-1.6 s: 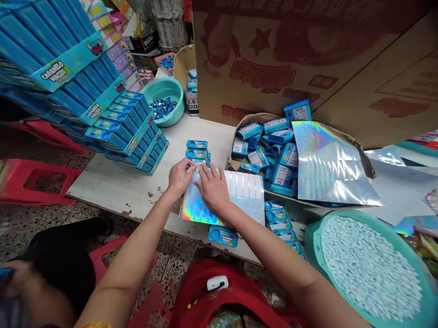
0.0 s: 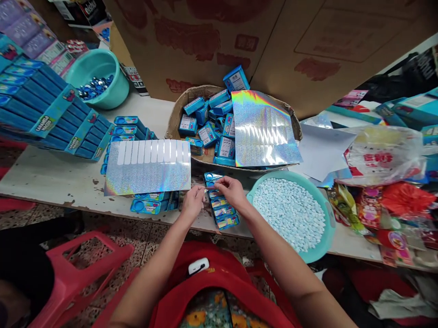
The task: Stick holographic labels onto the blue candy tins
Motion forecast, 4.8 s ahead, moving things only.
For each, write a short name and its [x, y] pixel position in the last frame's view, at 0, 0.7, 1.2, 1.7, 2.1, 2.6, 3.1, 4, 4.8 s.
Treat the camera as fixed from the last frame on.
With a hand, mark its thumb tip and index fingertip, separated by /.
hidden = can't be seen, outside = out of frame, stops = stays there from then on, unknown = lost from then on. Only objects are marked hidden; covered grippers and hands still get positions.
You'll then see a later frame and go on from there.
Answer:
holographic label sheet: [149, 167] [149, 167] [149, 169] [163, 170] [163, 170] [162, 170] [158, 169] [153, 169] [150, 164]
holographic label: hidden hidden hidden hidden hidden hidden hidden [109, 155] [150, 169]
left hand: [205, 189]/[207, 192] [208, 191]/[208, 189] [109, 155]/[111, 144] [106, 145]/[111, 145] [105, 145]/[112, 145] [103, 145]/[111, 144] [102, 148]/[108, 146] [97, 145]/[99, 150] [127, 171]/[124, 149]
right hand: [214, 183]/[216, 185] [222, 180]/[223, 178] [148, 156]/[145, 148] [108, 153]/[106, 144] [105, 154]/[107, 142] [104, 157]/[107, 151] [107, 151]/[110, 142] [100, 154]/[94, 140] [147, 165]/[149, 168]

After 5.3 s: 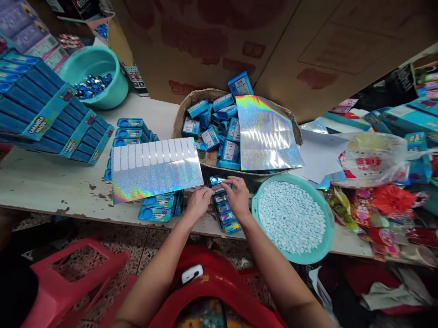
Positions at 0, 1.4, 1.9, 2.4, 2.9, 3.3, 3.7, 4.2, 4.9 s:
holographic label sheet: [157, 169] [157, 169] [157, 169] [157, 169] [159, 169] [184, 188] [225, 213] [227, 262] [171, 283]
tray of blue candy tins: [225, 205] hidden [143, 288] [75, 203] [80, 204] stops
holographic label: hidden hidden [137, 255] [65, 184] hidden hidden hidden hidden hidden
holographic label: [217, 187] hidden [142, 239] [80, 175] stops

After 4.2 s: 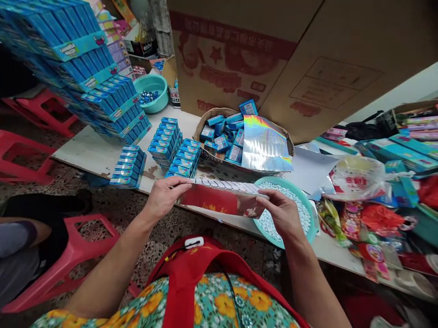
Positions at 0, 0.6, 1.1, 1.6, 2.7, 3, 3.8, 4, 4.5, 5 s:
holographic label sheet: [220, 196] [180, 219] [194, 215] [192, 218] [187, 223] [193, 210] [195, 206] [194, 207] [193, 206] [190, 210]
holographic label: hidden hidden hidden hidden hidden hidden hidden hidden [219, 208] [226, 203]
left hand: [190, 184]/[191, 183] [160, 205]/[163, 206] [168, 203]/[167, 190] unknown
right hand: [259, 198]/[258, 193] [206, 210]/[205, 208] [213, 207]/[213, 209] [197, 184]/[194, 183] [209, 215]/[207, 218] [215, 201]/[213, 203] [219, 207]/[219, 199] [216, 208]/[217, 198] [218, 210]/[221, 207] [230, 204]/[231, 207]

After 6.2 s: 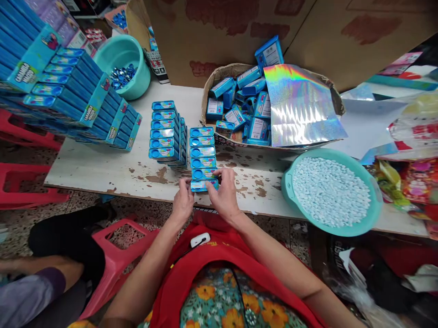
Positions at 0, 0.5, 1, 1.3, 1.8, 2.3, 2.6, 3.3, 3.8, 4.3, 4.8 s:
holographic label sheet: hidden [225, 214] [226, 216] [221, 213] [225, 220] [217, 221] [234, 217] [239, 198] [238, 198] [241, 198] [241, 197]
left hand: [191, 187]/[190, 181] [223, 218]/[226, 213] [239, 217]/[239, 211] [237, 208]/[237, 212] [235, 224]/[236, 224] [233, 230]/[234, 229] [242, 212]/[238, 212] [252, 184]/[254, 171] [252, 183]/[252, 170] [255, 166]/[255, 168] [256, 166]/[256, 168]
right hand: [211, 181]/[215, 173] [237, 217]/[236, 216] [244, 213]/[243, 205] [248, 211]/[245, 212] [241, 216]/[241, 210] unknown

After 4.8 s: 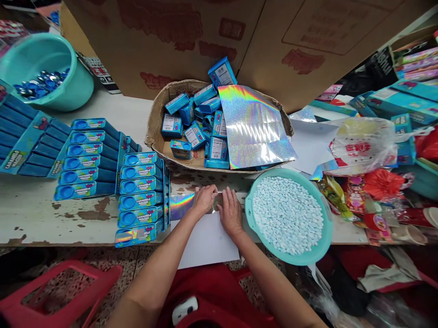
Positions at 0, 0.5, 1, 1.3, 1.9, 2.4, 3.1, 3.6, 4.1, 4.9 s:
holographic label: hidden [216, 199] [224, 221] [216, 234] [133, 220] [137, 217] stops
holographic label: hidden hidden hidden hidden hidden hidden hidden hidden [214, 204] [198, 232]
left hand: [216, 193]/[217, 195] [215, 193]/[216, 196] [217, 196]/[224, 189] [208, 234]/[212, 232] [101, 223]/[110, 213] [116, 225]/[116, 222] [214, 196]/[213, 196] [214, 197]/[213, 199] [215, 198]/[215, 200] [188, 233]/[192, 235]
right hand: [220, 205]/[223, 191] [220, 209]/[221, 195] [235, 227]/[235, 225] [225, 236]/[227, 238] [128, 222]/[131, 226] [159, 210]/[169, 199] [212, 218]/[220, 204] [218, 217]/[218, 208] [218, 213]/[221, 199] [202, 230]/[206, 232]

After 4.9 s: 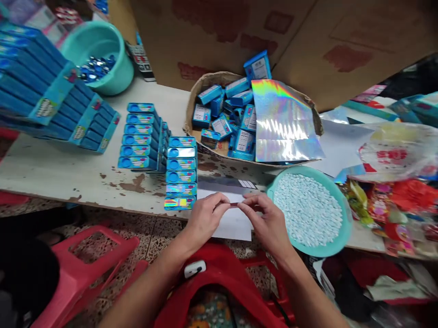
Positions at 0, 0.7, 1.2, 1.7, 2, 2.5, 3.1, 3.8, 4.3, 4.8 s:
holographic label: [234, 205] [178, 177] stops
holographic label: hidden hidden hidden hidden hidden [231, 187] [252, 198] [180, 170] [184, 165] [179, 166]
left hand: [227, 204]/[228, 207] [165, 180]/[164, 177] [222, 209]/[223, 202] [234, 179]/[233, 181] [235, 180]/[233, 181] [237, 181]/[235, 184] [250, 188]/[252, 179] [159, 173]/[165, 171] [162, 168]/[165, 161] unknown
right hand: [240, 203]/[241, 206] [186, 174]/[192, 164] [226, 207]/[230, 195] [236, 190]/[244, 178] [235, 198]/[239, 186] [233, 193]/[241, 180] [262, 202]/[262, 205] [182, 170]/[186, 174] [183, 163]/[188, 158] [231, 196]/[232, 189]

